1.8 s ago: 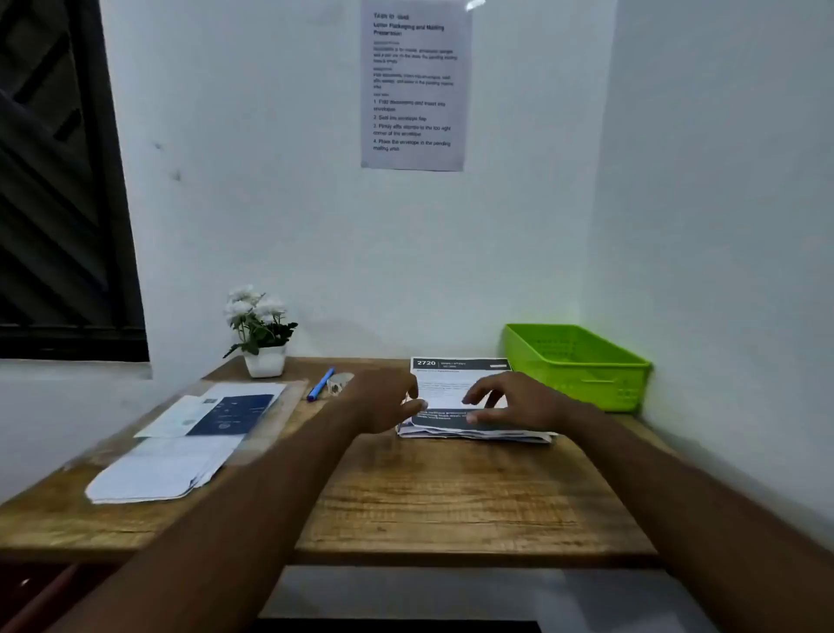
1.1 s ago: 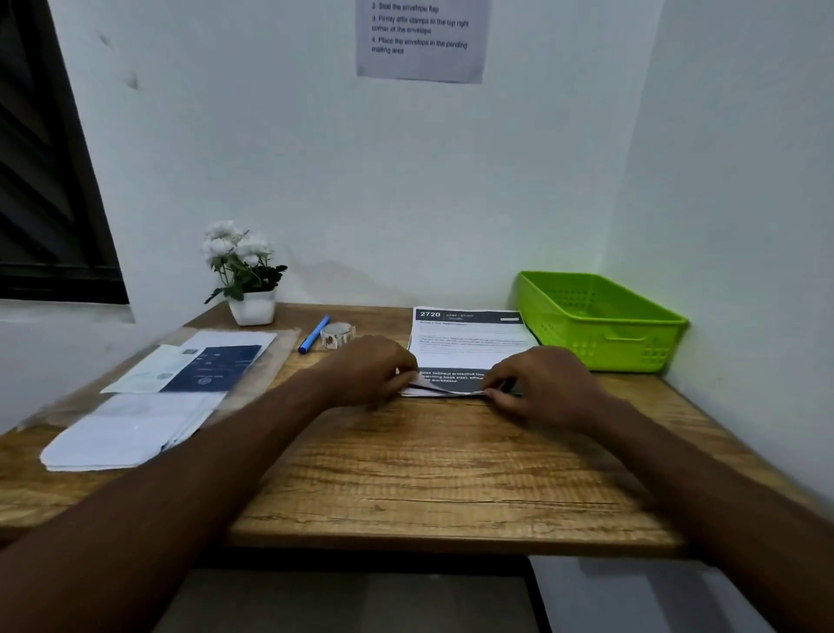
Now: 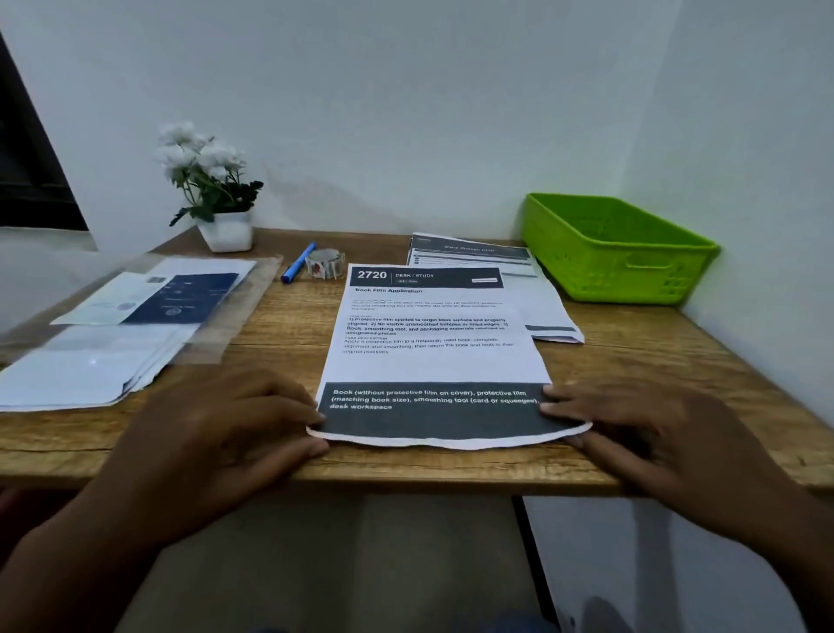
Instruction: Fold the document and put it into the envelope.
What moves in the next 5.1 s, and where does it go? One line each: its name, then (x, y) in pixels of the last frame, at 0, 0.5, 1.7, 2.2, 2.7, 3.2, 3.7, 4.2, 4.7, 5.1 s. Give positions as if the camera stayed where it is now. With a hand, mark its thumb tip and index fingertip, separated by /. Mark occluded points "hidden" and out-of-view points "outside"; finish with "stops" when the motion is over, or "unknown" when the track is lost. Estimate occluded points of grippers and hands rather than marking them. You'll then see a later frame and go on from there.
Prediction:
printed document sheet: (433, 345) (434, 348) (431, 351) (431, 374) (433, 365) (424, 339) (434, 322) (429, 338) (427, 327) (435, 307)
left hand: (324, 449)/(328, 428) (365, 303)/(344, 308) (343, 271)/(351, 281) (370, 303)/(365, 291) (371, 321)/(360, 279) (371, 300)/(350, 273) (353, 302)/(362, 281) (356, 310)/(366, 296) (368, 309)/(378, 255) (365, 282)/(367, 257)
right hand: (578, 443)/(542, 410) (502, 307)/(507, 300) (496, 306)/(492, 290) (513, 300)/(479, 307) (477, 323)/(478, 290) (480, 288)/(488, 272) (497, 286)/(495, 276) (487, 319)/(479, 310) (481, 317)/(465, 268) (492, 271)/(486, 252)

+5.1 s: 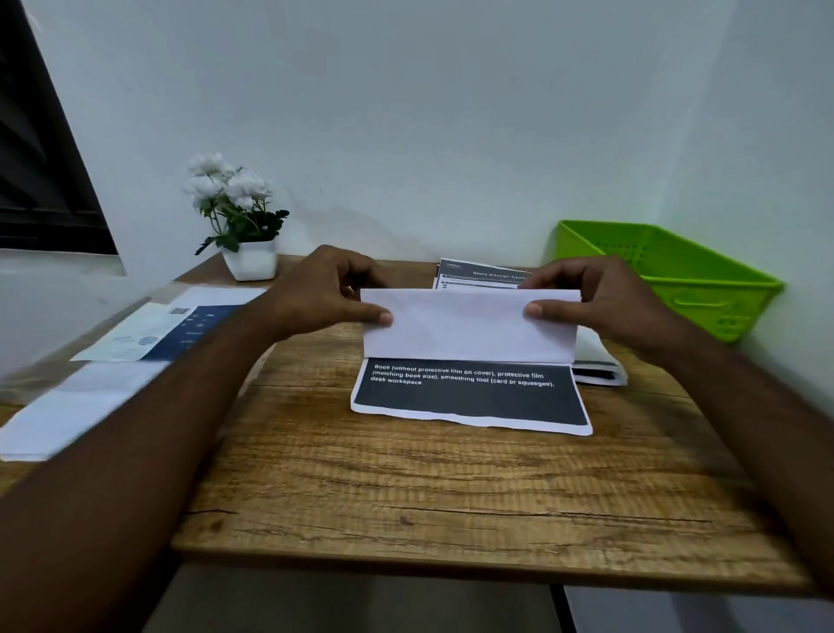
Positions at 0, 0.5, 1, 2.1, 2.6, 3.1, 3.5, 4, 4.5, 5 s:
printed document sheet: (469, 350) (468, 383) (462, 403) (472, 422) stops
white envelope: (81, 395) (81, 395) (81, 395) (81, 395) (81, 395) (81, 395) (42, 416) outside (225, 279) (351, 279)
left hand: (393, 320)/(396, 293) (382, 368)/(411, 341) (413, 388)/(423, 364) (315, 427)/(323, 407) (66, 408)/(49, 402) (28, 393)/(8, 397) (5, 391)/outside outside (168, 268)/(164, 265) (402, 266)/(386, 213)
right hand: (531, 311)/(524, 290) (530, 387)/(520, 365) (521, 434)/(483, 395) (532, 387)/(524, 390) (243, 387)/(228, 364) (70, 451)/(81, 413) (42, 454)/(63, 427) (4, 402)/outside (346, 254)/(330, 221) (462, 283)/(448, 259)

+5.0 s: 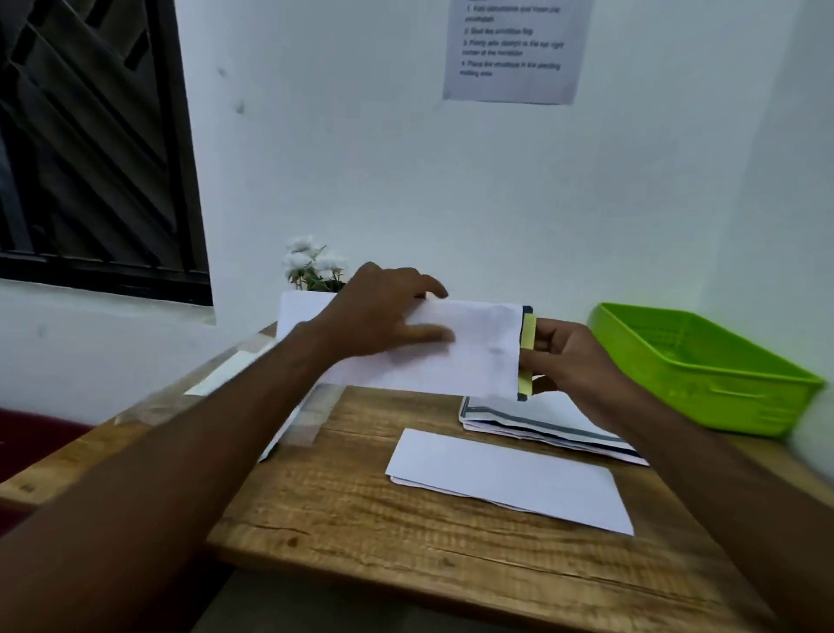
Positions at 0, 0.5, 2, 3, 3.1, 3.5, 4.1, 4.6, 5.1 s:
printed document sheet: (508, 478) (508, 478) (551, 403) (530, 407) (532, 404) (527, 379) (521, 363) (524, 359) (526, 370)
white envelope: (410, 346) (435, 340) (383, 342) (380, 353) (380, 351) (377, 348) (374, 344) (387, 348) (401, 356)
left hand: (455, 339)/(443, 294) (461, 386)/(478, 308) (411, 388)/(423, 317) (413, 399)/(430, 329) (415, 398)/(430, 328) (414, 387)/(427, 318) (415, 385)/(419, 310) (427, 391)/(434, 313) (446, 401)/(451, 321)
right hand: (504, 356)/(493, 335) (516, 357)/(513, 344) (534, 387)/(512, 370) (588, 434)/(582, 412) (586, 417)/(582, 398) (583, 389)/(570, 355) (582, 370)/(577, 351) (568, 361)/(569, 344) (542, 369)/(544, 353)

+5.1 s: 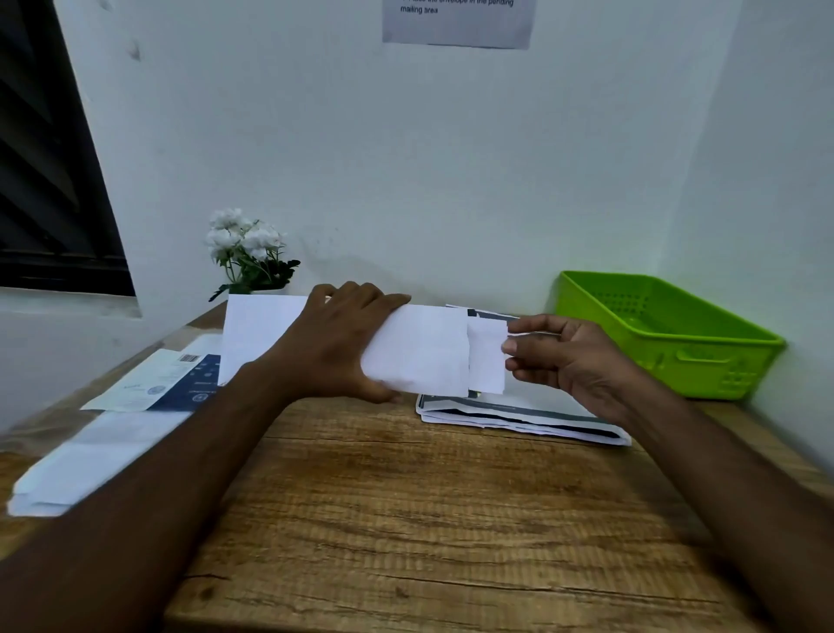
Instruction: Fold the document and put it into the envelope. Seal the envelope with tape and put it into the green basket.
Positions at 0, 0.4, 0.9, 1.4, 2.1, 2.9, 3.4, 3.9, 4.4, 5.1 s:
white envelope: (347, 345) (366, 353) (364, 357) (369, 352) (431, 283) (467, 297) (471, 401) (465, 482) stops
left hand: (400, 393)/(403, 301) (419, 404)/(422, 308) (433, 407)/(423, 285) (436, 392)/(449, 307) (476, 364)/(467, 300) (348, 272)/(367, 259) (344, 372)/(350, 380) (328, 434)/(338, 426) (358, 386)/(338, 383) (360, 353)/(362, 346)
right hand: (505, 350)/(507, 331) (489, 348)/(503, 338) (479, 358)/(481, 347) (492, 333)/(494, 329) (500, 314)/(515, 312) (583, 284)/(596, 255) (596, 378)/(570, 352) (584, 461)/(584, 450) (505, 394)/(518, 392) (452, 378)/(460, 381)

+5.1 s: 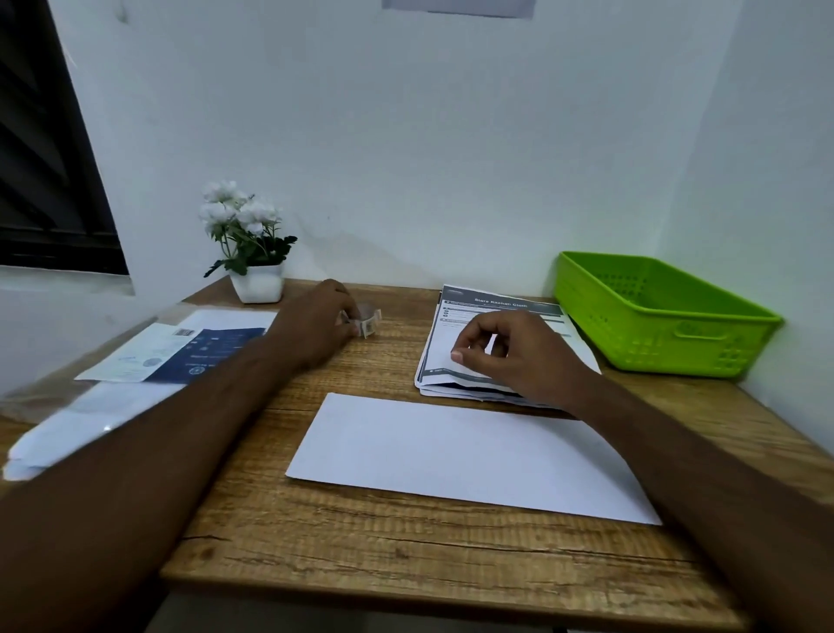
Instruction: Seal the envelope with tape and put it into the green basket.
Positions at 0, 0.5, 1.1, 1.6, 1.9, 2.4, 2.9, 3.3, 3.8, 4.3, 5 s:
roll of stamp sticker tape: (364, 321) (437, 331) (433, 328) (447, 329) (424, 315) (372, 318) stops
small stamp sticker: hidden hidden hidden (456, 324) (455, 320) (460, 323) (479, 336) (547, 361) (600, 430) (597, 434) (590, 411)
left hand: (359, 329)/(360, 322) (434, 348)/(434, 342) (433, 349)/(434, 335) (442, 352)/(439, 341) (422, 335)/(414, 328) (368, 320)/(366, 317) (386, 313)/(393, 302) (484, 391)/(480, 389) (575, 450)/(554, 421) (581, 458)/(577, 422) (571, 393)/(582, 375)
right hand: (452, 351)/(459, 354) (444, 346)/(441, 316) (447, 335)/(446, 318) (464, 317)/(461, 320) (462, 313)/(461, 314) (466, 323)/(468, 316) (481, 342)/(485, 334) (551, 361)/(549, 357) (605, 426)/(602, 418) (601, 427)/(600, 406) (586, 405)/(590, 397)

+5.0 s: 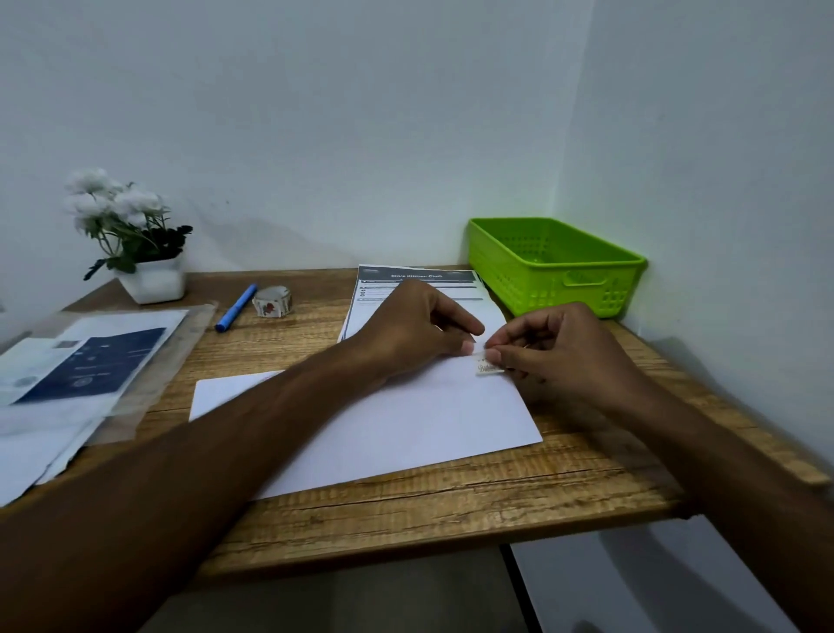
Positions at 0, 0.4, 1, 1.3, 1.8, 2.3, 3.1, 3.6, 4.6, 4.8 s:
white envelope: (371, 418) (369, 412) (366, 411) (367, 411) (367, 405) (367, 407) (428, 329) (456, 250) (606, 255) (602, 253)
small stamp sticker: (489, 362) (484, 349) (484, 352) (484, 352) (484, 341) (485, 343) (528, 294) (557, 250) (635, 256) hidden
left hand: (472, 348)/(481, 330) (466, 338)/(474, 317) (476, 339)/(477, 318) (468, 337)/(478, 319) (471, 331)/(478, 313) (486, 329)/(481, 330) (452, 256)/(405, 306) (457, 285)/(449, 313) (559, 252)/(540, 253) (578, 270)/(560, 266)
right hand: (485, 356)/(488, 349) (482, 338)/(483, 335) (472, 339)/(481, 339) (470, 345)/(482, 334) (477, 324)/(497, 316) (464, 362)/(473, 368) (525, 309)/(500, 292) (550, 275)/(530, 247) (636, 251)/(623, 256) (624, 245)/(602, 253)

